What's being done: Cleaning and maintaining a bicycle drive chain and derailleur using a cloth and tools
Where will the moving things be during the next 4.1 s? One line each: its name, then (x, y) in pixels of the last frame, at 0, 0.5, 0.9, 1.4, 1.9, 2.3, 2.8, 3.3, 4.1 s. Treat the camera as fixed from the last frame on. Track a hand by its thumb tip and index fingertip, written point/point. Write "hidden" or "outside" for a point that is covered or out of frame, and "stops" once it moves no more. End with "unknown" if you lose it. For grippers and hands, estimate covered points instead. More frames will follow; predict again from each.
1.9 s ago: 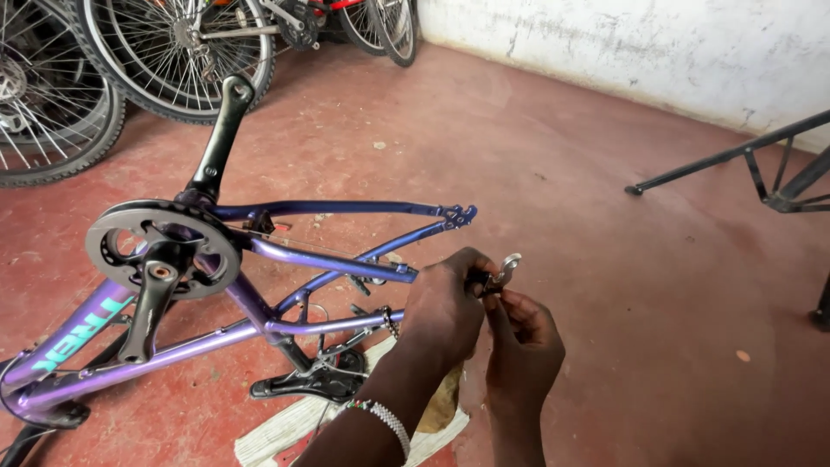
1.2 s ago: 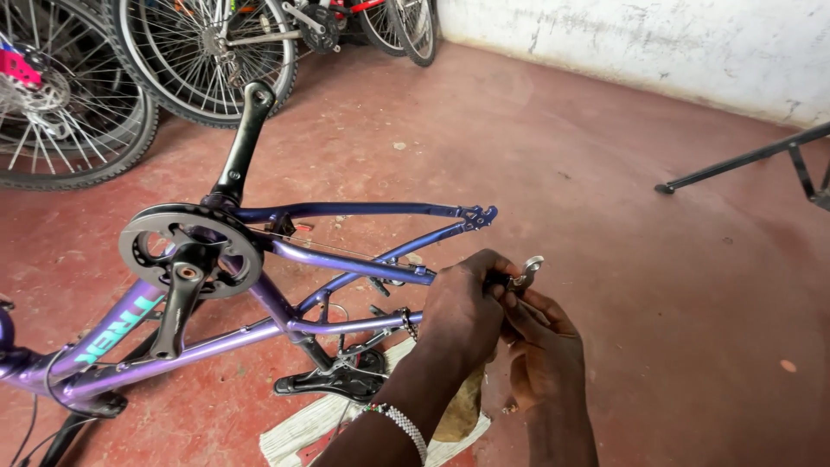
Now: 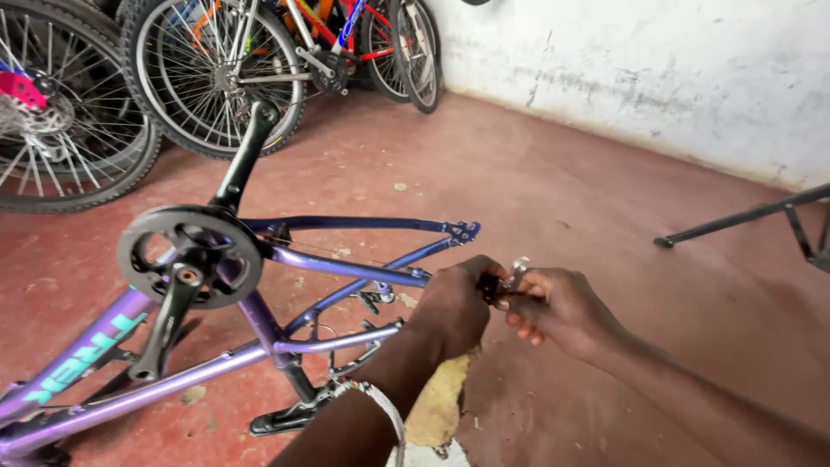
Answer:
dirty yellowish rag: (438, 402) (444, 389) (441, 398) (439, 400) (443, 398) (439, 399) (441, 396) (437, 394) (403, 380)
left hand: (483, 292)/(508, 287) (486, 290)/(509, 280) (477, 289)/(501, 280) (478, 300)/(506, 291) (478, 300)/(507, 291) (474, 304)/(503, 294) (479, 298)/(502, 292) (496, 301)/(502, 284) (490, 389)/(490, 349)
right hand: (513, 305)/(513, 306) (515, 294)/(516, 291) (506, 295)/(505, 291) (502, 301)/(514, 279) (497, 306)/(504, 308) (498, 297)/(511, 277) (507, 294)/(516, 283) (503, 301)/(501, 290) (470, 375)/(464, 382)

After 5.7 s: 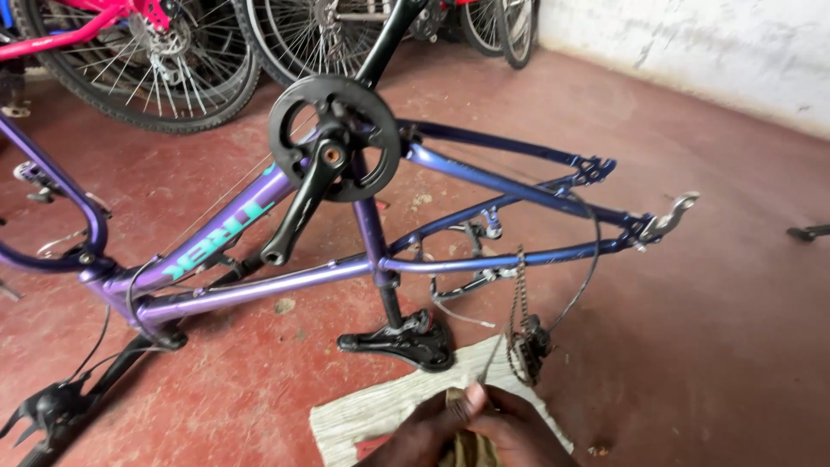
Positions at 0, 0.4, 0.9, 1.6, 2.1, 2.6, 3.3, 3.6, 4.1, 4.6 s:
dirty yellowish rag: (467, 441) (550, 398) (593, 354) (514, 187) (568, 211) (580, 210) (579, 211) (575, 210) stops
teal T-handle hex key: (488, 367) (626, 380) (679, 345) (743, 263) (724, 264) (684, 272) (684, 274) (706, 274) (703, 278) (694, 266)
left hand: (471, 394)/(479, 396) (553, 405)/(557, 369) (627, 357)/(624, 365) (631, 187)/(670, 146) (635, 217)/(661, 206) (634, 213)/(662, 208) (636, 212)/(665, 206) (644, 221)/(668, 209) (650, 217)/(669, 210) (644, 211)/(665, 205)
right hand: (470, 419)/(452, 412) (624, 368)/(583, 386) (766, 258)/(722, 287) (712, 269)/(699, 259) (697, 262)/(688, 263) (707, 266)/(681, 273) (711, 267)/(673, 293) (691, 296)/(707, 284) (679, 313)/(682, 318) (721, 255)/(669, 290)

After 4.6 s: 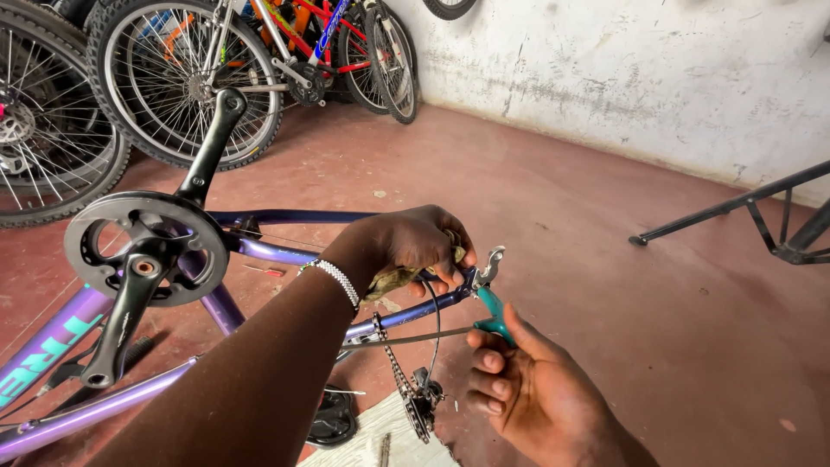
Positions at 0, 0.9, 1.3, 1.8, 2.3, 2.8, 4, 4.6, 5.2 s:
dirty yellowish rag: (396, 278) (392, 278) (393, 278) (395, 277) (397, 280) (394, 279) (477, 315) (473, 312) (470, 316)
teal T-handle hex key: (490, 322) (492, 323) (488, 321) (482, 312) (515, 300) (515, 309) (502, 393) (497, 401) (501, 430)
left hand: (448, 278)/(467, 269) (450, 278)/(468, 270) (453, 280)/(470, 270) (456, 272)/(478, 269) (451, 287)/(472, 276) (458, 257)/(465, 258) (471, 270)/(461, 262) (478, 262)/(467, 255) (488, 264)/(471, 260)
right hand: (510, 309)/(472, 347) (489, 350)/(496, 310) (480, 334)/(508, 323) (475, 319)/(510, 304) (509, 299)/(498, 316) (509, 306)/(491, 324) (504, 338)/(484, 357) (499, 346)/(484, 360) (507, 366)/(491, 399)

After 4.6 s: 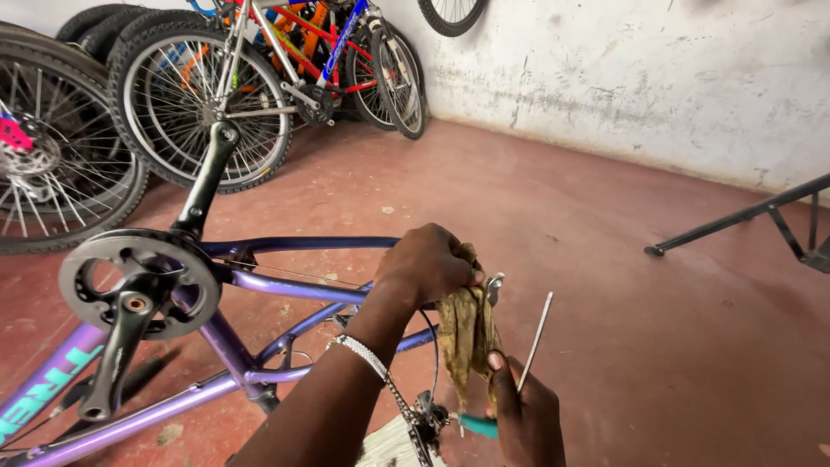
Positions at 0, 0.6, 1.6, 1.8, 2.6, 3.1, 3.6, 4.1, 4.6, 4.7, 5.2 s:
dirty yellowish rag: (467, 327) (462, 332) (444, 299) (452, 300) (522, 381) (448, 423) (413, 441) (408, 461) outside outside hidden
teal T-handle hex key: (493, 418) (497, 448) (489, 334) (486, 351) (533, 434) (493, 460) (545, 466) outside outside outside outside
left hand: (469, 277)/(460, 270) (477, 279)/(461, 275) (455, 274)/(453, 256) (475, 285)/(467, 267) (527, 407)/(522, 383) (457, 438)/(460, 420) (431, 449)/(425, 444) (429, 455)/(442, 425) outside outside unknown
right hand: (493, 361)/(479, 375) (503, 381)/(487, 415) (501, 263)/(491, 304) (499, 304)/(484, 321) (541, 397)/(523, 390) (487, 409)/(467, 405) (522, 410)/(506, 413) (513, 415)/(498, 412) outside outside outside

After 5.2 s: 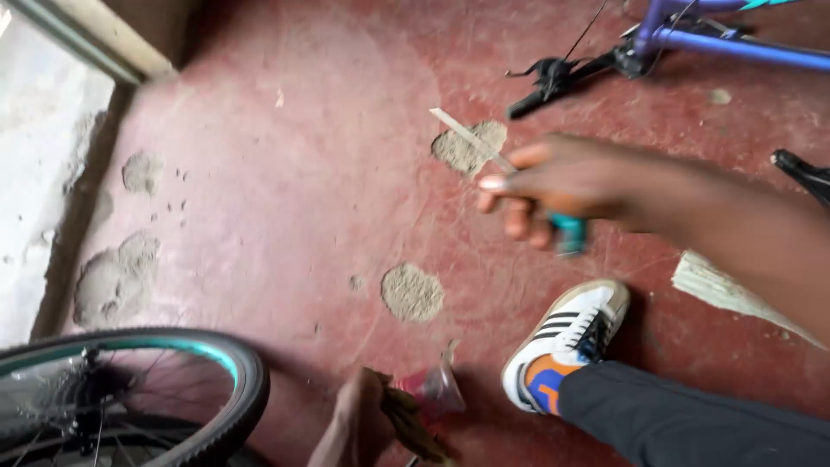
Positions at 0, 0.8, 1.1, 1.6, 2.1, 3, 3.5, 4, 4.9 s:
dirty yellowish rag: (409, 418) (365, 428) (433, 281) (727, 144) (776, 187) (803, 184) hidden hidden outside
teal T-handle hex key: (558, 223) (427, 389) (553, 255) outside hidden hidden hidden hidden hidden
small jar of red grease: (433, 390) (373, 372) (459, 235) (724, 114) (768, 168) (788, 167) hidden hidden hidden
left hand: (376, 371)/(387, 370) (368, 403)/(351, 361) (461, 284)/(418, 194) (786, 151)/(753, 27) (803, 153)/(827, 110) (828, 192)/outside unknown
right hand: (498, 190)/(498, 224) (395, 390)/(375, 347) (501, 242)/(462, 206) outside/(829, 143) (793, 232)/(801, 237) outside outside outside outside

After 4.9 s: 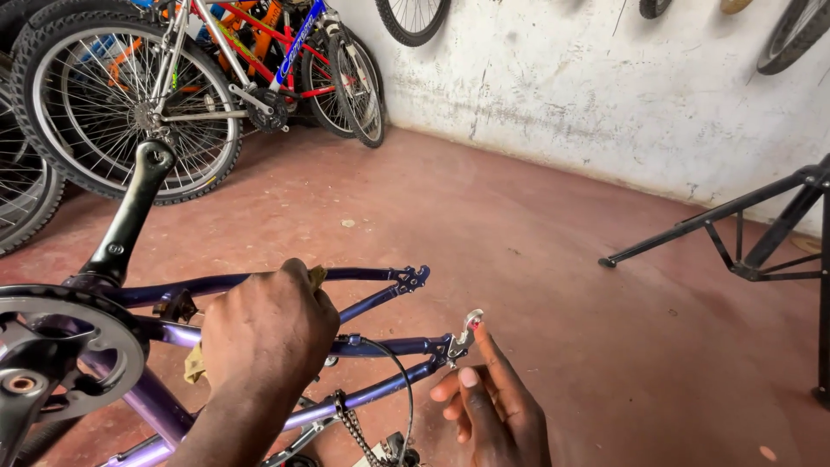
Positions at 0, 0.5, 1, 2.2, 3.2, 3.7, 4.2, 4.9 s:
dirty yellowish rag: (197, 363) (197, 365) (196, 363) (206, 361) (194, 369) outside outside outside
left hand: (305, 285)/(290, 312) (306, 285)/(291, 312) (306, 284)/(290, 312) (305, 278)/(294, 314) (301, 279)/(291, 289) outside outside outside
right hand: (467, 381)/(475, 332) (436, 380)/(475, 325) (472, 374)/(469, 330) (440, 394)/(500, 322) (544, 359)/(492, 348) outside outside outside

